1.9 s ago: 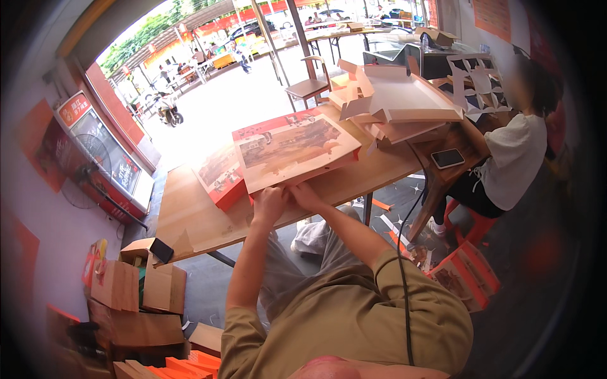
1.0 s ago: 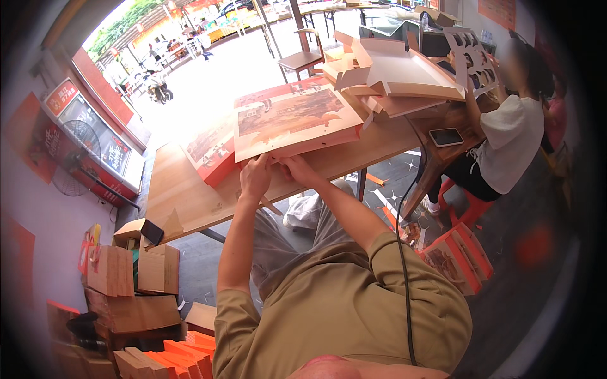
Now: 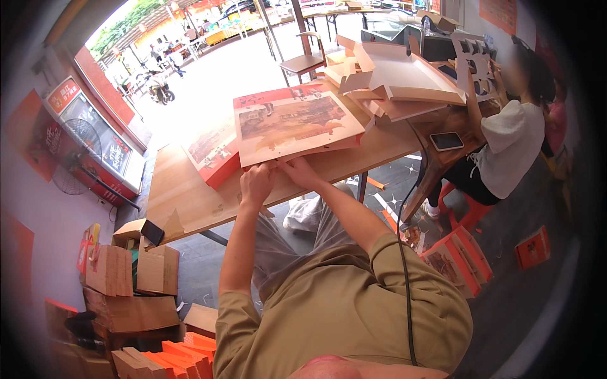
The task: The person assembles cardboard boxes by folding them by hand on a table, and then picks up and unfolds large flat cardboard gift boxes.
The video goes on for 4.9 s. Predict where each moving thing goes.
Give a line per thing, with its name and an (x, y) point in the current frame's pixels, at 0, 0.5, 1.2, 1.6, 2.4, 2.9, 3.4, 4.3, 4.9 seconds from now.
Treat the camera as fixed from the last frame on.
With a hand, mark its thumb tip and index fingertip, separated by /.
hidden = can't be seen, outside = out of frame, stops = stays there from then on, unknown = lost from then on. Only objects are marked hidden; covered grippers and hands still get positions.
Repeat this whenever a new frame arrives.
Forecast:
printed orange paper gift bag: (297, 124) (283, 122) (283, 126) (285, 124) stops
beige ribbon handles: (267, 210) (257, 200) hidden hidden hidden hidden hidden (302, 230) (307, 236)
left hand: (273, 166)/(269, 167) (242, 157)/(240, 162) (278, 166)/(272, 163) (296, 150)/(295, 150) (296, 156)/(300, 148) (290, 153)/(287, 152) (289, 151)/(284, 144) (288, 228)/(295, 228) (296, 227)/(300, 230)
right hand: (279, 160)/(272, 157) (299, 149)/(299, 158) (298, 155)/(302, 165) (297, 157)/(295, 161) (306, 148)/(299, 153) (302, 146)/(297, 153) (295, 158)/(293, 167) (320, 243)/(321, 245) (315, 231)/(315, 243)

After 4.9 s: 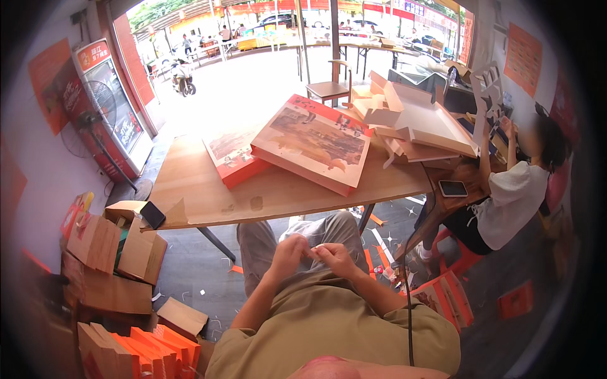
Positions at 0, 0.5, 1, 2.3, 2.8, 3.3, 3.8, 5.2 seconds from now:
beige ribbon handles: (311, 252) (314, 247) (317, 250) (332, 231) (327, 232) (327, 249) (328, 248) (321, 273)
left hand: (303, 242)/(306, 246) (305, 240)/(302, 255) (311, 243)/(314, 251) (327, 258)/(331, 257) (324, 253)/(326, 248) (324, 260)/(328, 260) (328, 254)/(329, 261) (319, 248)/(318, 256)
right hand: (319, 249)/(317, 260) (330, 237)/(320, 245) (328, 248)/(320, 256) (330, 243)/(332, 216) (326, 242)/(315, 233) (335, 232)/(319, 225) (345, 226)/(337, 242) (309, 265)/(306, 267)

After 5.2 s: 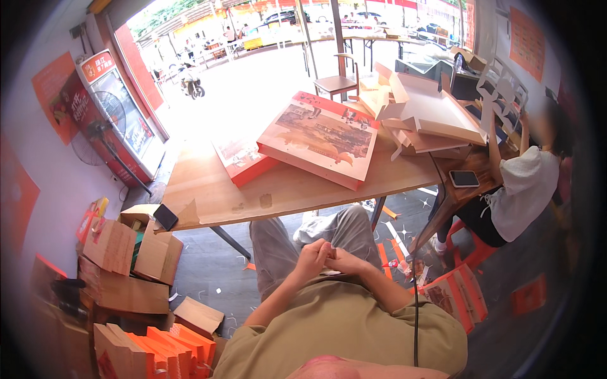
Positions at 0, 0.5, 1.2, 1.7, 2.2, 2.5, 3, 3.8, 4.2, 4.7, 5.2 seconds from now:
printed orange paper gift bag: (321, 137) (321, 137) (321, 137) (319, 142) (336, 158) (327, 166) (277, 218) (294, 214) (296, 211) (314, 231) (328, 242)
beige ribbon handles: (330, 268) (342, 244) (373, 189) (362, 182) (390, 199) (399, 193) (368, 119) (360, 141) stops
left hand: (329, 243)/(328, 251) (331, 246)/(327, 250) (251, 175)/(241, 161) (227, 174)/(216, 165) (283, 187)/(277, 164) (269, 194)/(264, 178) (212, 255)/(204, 241) (238, 255)/(225, 243) (258, 269)/(238, 248) (257, 251)/(250, 235) (270, 244)/(246, 217)
right hand: (320, 261)/(318, 262) (343, 233)/(331, 236) (367, 190)/(376, 167) (356, 190)/(358, 174) (389, 195)/(384, 193) (398, 191)/(388, 183) (366, 118)/(363, 123) (352, 198)/(353, 184) (355, 226)/(357, 202) (370, 241)/(365, 227) (396, 228)/(408, 196)

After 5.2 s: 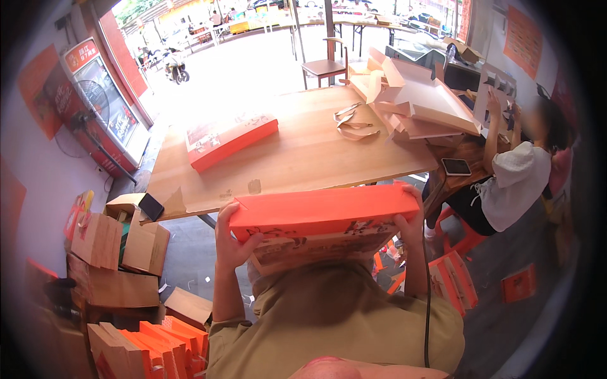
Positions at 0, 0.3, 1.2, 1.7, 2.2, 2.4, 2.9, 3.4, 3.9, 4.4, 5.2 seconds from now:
printed orange paper gift bag: (322, 230) (322, 231) (326, 239) (300, 233) (294, 244) (295, 246) (297, 245) (303, 233) (311, 236) (311, 226) (306, 220)
printed orange cardboard gift box: (230, 137) (230, 137) (230, 137) (230, 137) (230, 137) (230, 137) (230, 137) (230, 137) (230, 137) (271, 118) (287, 118)
left hand: (263, 234)/(236, 205) (260, 236)/(238, 214) (267, 255)/(238, 220) (233, 254)/(208, 237) (229, 276)/(205, 241) (230, 271)/(207, 240) (238, 263)/(234, 256) (252, 264)/(251, 259) (188, 159)/(178, 155) (226, 139)/(223, 135) (254, 258)/(256, 251)
right hand: (393, 215)/(404, 184) (389, 214)/(400, 187) (415, 228)/(412, 191) (405, 188)/(372, 177) (365, 224)/(362, 201) (365, 219)/(361, 207) (365, 210)/(362, 205) (368, 204)/(366, 195) (376, 213)/(375, 203) (378, 212)/(374, 205) (370, 201)/(365, 199)

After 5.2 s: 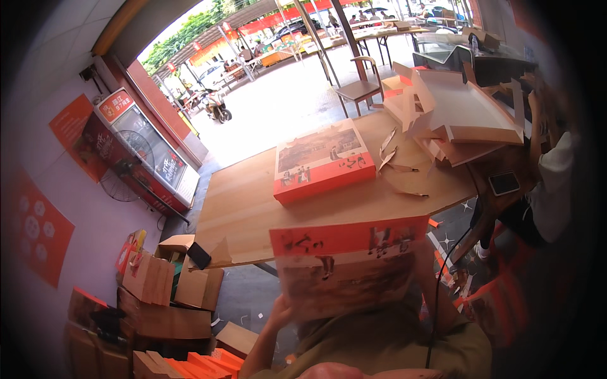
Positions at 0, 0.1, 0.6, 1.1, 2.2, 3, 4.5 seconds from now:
printed orange paper gift bag: (348, 268) (345, 268) (338, 264) (285, 236) (198, 283) (237, 200) (228, 198)
beige ribbon handles: (394, 166) (394, 166) (394, 166) (394, 166) (239, 179) (265, 214) (270, 209)
left hand: (298, 304)/(301, 296) (298, 304)/(299, 293) (296, 308)/(294, 301) (254, 299)/(246, 294) (207, 339)/(204, 335) (203, 225)/(198, 222) (262, 210)/(261, 206)
right hand: (415, 241)/(410, 238) (408, 242)/(403, 239) (394, 269)/(393, 262) (384, 191)/(404, 158) (232, 194)/(231, 192) (270, 240)/(263, 221) (272, 252)/(262, 249)

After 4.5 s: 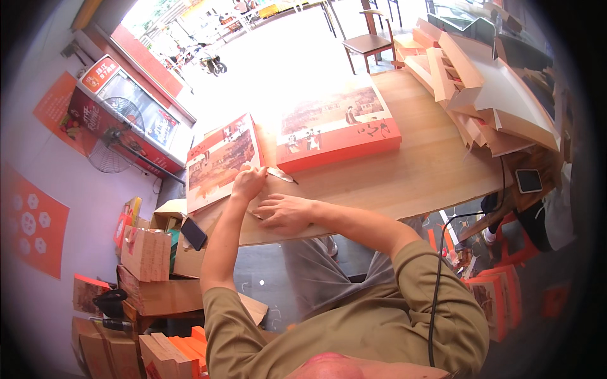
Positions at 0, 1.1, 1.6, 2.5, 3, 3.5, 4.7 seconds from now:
beige ribbon handles: (272, 180) (267, 160) stops
left hand: (262, 177)/(260, 172) (257, 179)/(256, 174) (258, 174)/(254, 167) (321, 238)/(319, 239) (333, 238)/(332, 239) (330, 249)/(330, 246) (281, 153)/(276, 150)
right hand: (275, 231)/(263, 227) (280, 199)/(280, 198) (282, 201)/(282, 199) (393, 139)/(398, 125) (398, 140)/(403, 126) (396, 138)/(401, 126) (398, 141)/(397, 128)

